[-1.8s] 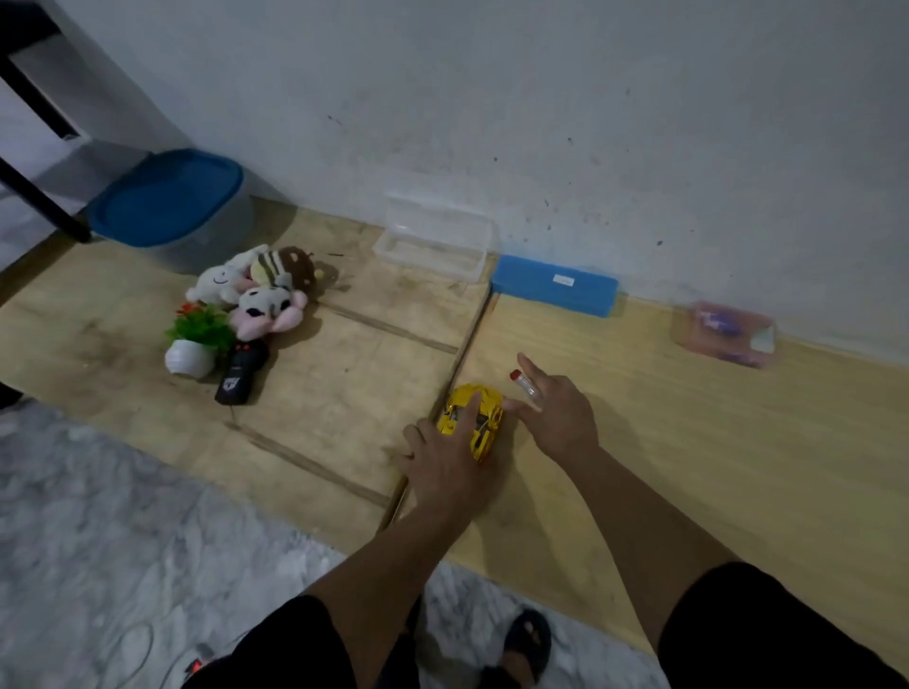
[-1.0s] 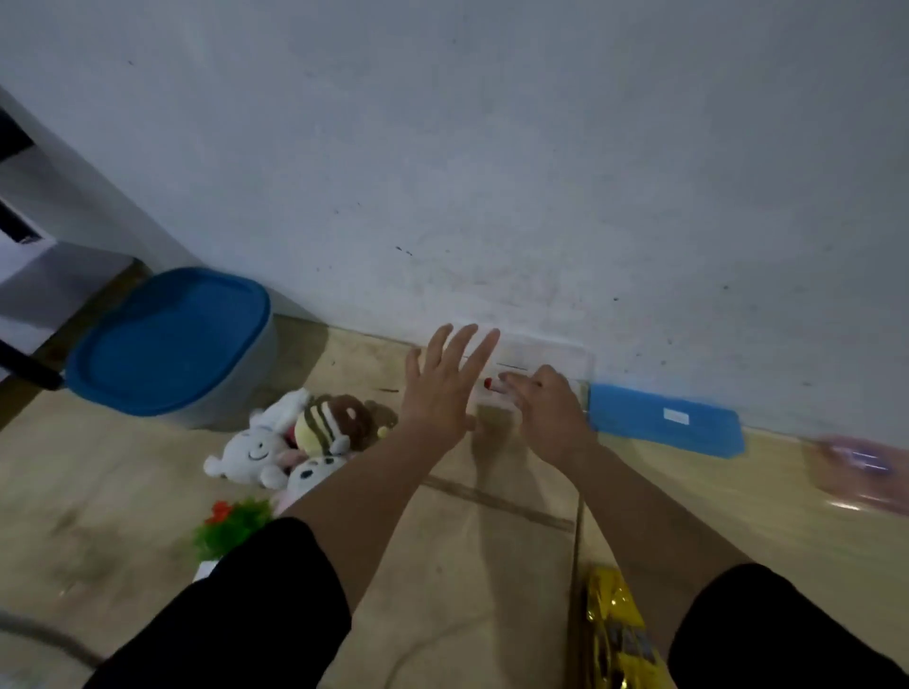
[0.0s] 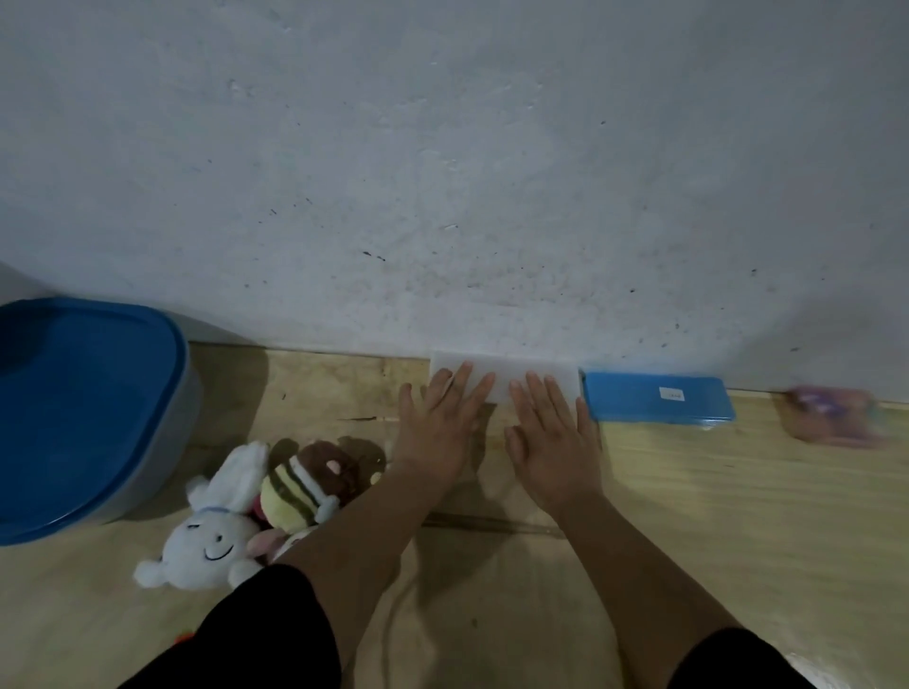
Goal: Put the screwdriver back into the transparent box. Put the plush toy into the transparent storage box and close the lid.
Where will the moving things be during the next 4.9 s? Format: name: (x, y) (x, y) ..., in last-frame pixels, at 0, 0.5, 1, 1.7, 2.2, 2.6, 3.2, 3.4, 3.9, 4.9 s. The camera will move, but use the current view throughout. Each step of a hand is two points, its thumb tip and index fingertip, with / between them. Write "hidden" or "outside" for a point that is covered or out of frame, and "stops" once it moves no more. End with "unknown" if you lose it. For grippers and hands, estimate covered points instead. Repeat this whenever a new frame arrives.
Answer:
blue storage box lid: (68, 412) (68, 412) (68, 412) (46, 407) (30, 413) outside outside outside outside outside
bunch of plush toys: (267, 514) (267, 514) (267, 514) (267, 514) (267, 514) (267, 514) (267, 514) (267, 514) (267, 514) (292, 502)
left hand: (479, 418)/(488, 365) (384, 399)/(387, 335) (63, 533)/outside (51, 505)/outside outside outside outside outside outside (271, 539)/(269, 436)
right hand: (509, 426)/(517, 379) (478, 389)/(485, 344) (55, 523)/(46, 432) (104, 538)/(91, 485) (97, 525)/(71, 491) (52, 512)/(21, 477) outside outside outside (302, 536)/(274, 443)

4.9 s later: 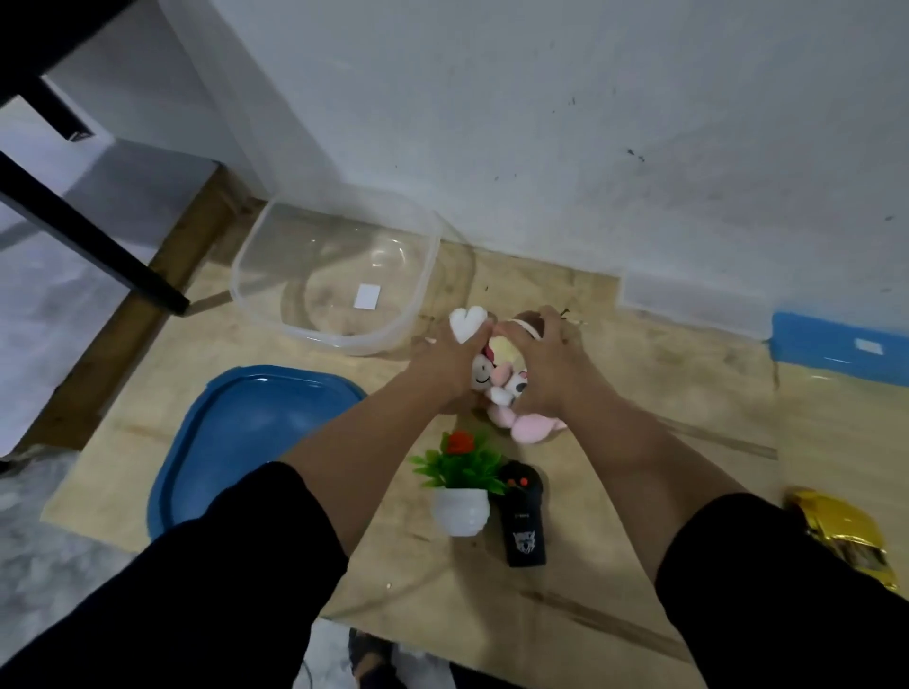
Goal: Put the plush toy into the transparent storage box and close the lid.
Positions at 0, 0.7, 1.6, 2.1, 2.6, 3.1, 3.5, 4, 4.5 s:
bunch of plush toys: (501, 369) (387, 238) (356, 266) (347, 265) stops
small artificial plant in white pot: (460, 484) (460, 484) (460, 484) (460, 484) (475, 474) (453, 386) (302, 244) (316, 261) (277, 302)
black remote control: (523, 514) (523, 514) (523, 514) (523, 514) (514, 505) (516, 397) (349, 258) (348, 264) (344, 284)
left hand: (484, 393)/(489, 313) (388, 271)/(354, 172) (356, 272)/(348, 210) (466, 473)/(470, 357) (470, 521)/(474, 434) (444, 436)/(450, 356) (296, 295)/(298, 221) (316, 299)/(319, 227) (282, 339)/(254, 266)
right hand: (510, 396)/(496, 318) (406, 260)/(378, 187) (371, 263)/(360, 202) (490, 467)/(490, 367) (499, 528)/(522, 445) (513, 428)/(518, 345) (347, 282)/(346, 198) (341, 283)/(351, 210) (308, 325)/(309, 255)

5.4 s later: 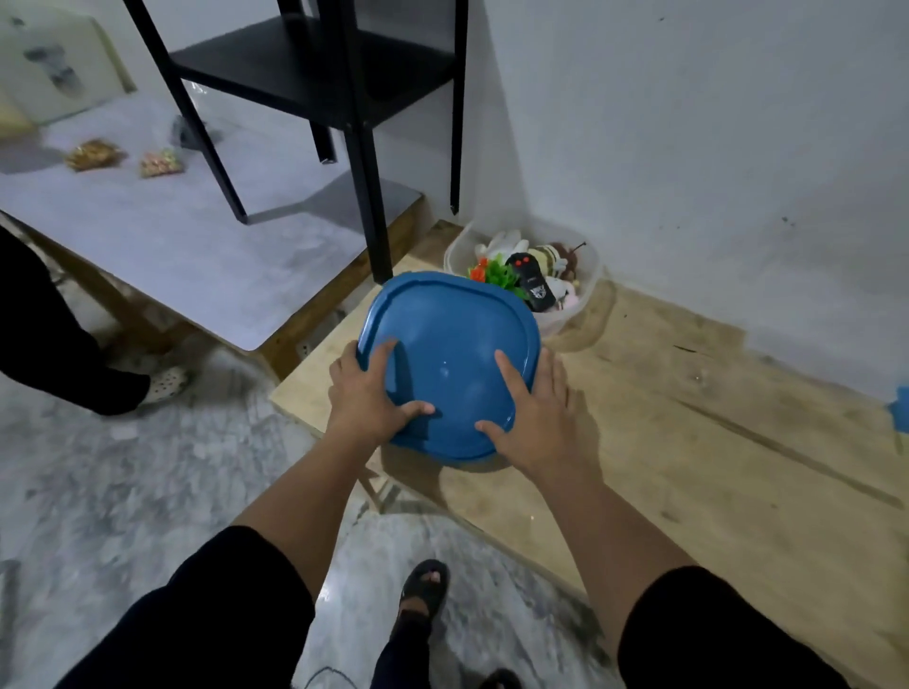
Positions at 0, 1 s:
blue storage box lid: (447, 365) (519, 266)
left hand: (435, 399)/(394, 337) (526, 286)/(507, 240)
right hand: (477, 417)/(503, 346) (531, 285)/(569, 238)

